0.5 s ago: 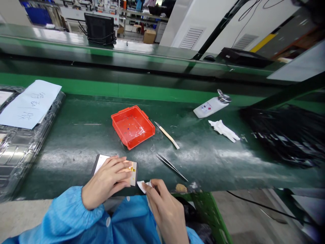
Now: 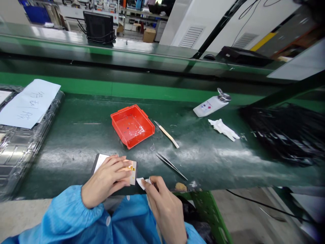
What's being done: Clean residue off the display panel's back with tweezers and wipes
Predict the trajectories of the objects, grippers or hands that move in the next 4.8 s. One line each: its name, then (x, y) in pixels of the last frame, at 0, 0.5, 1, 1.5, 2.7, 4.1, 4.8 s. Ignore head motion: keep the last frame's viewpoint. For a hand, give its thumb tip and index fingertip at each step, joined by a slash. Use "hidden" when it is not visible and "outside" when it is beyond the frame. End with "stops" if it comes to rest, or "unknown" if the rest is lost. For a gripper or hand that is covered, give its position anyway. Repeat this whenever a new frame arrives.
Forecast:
display panel with gold flex cable: (116, 170) (116, 170) (116, 170) (115, 175) stops
small white wipe on a black-handled tool: (142, 183) (141, 183) (189, 156) (188, 160) stops
metal tweezers: (171, 166) (171, 166) (171, 166) (168, 172) (141, 206) stops
left hand: (128, 182)/(133, 174) (128, 183)/(133, 175) (127, 183)/(133, 175) (123, 192)/(132, 185) (121, 197)/(129, 191) (117, 194)/(131, 202) (119, 194)/(134, 189)
right hand: (151, 188)/(143, 184) (150, 190)/(142, 185) (191, 156)/(190, 158) (166, 172)/(164, 170) (143, 207)/(140, 208) (138, 203)/(141, 210) (141, 206)/(139, 210)

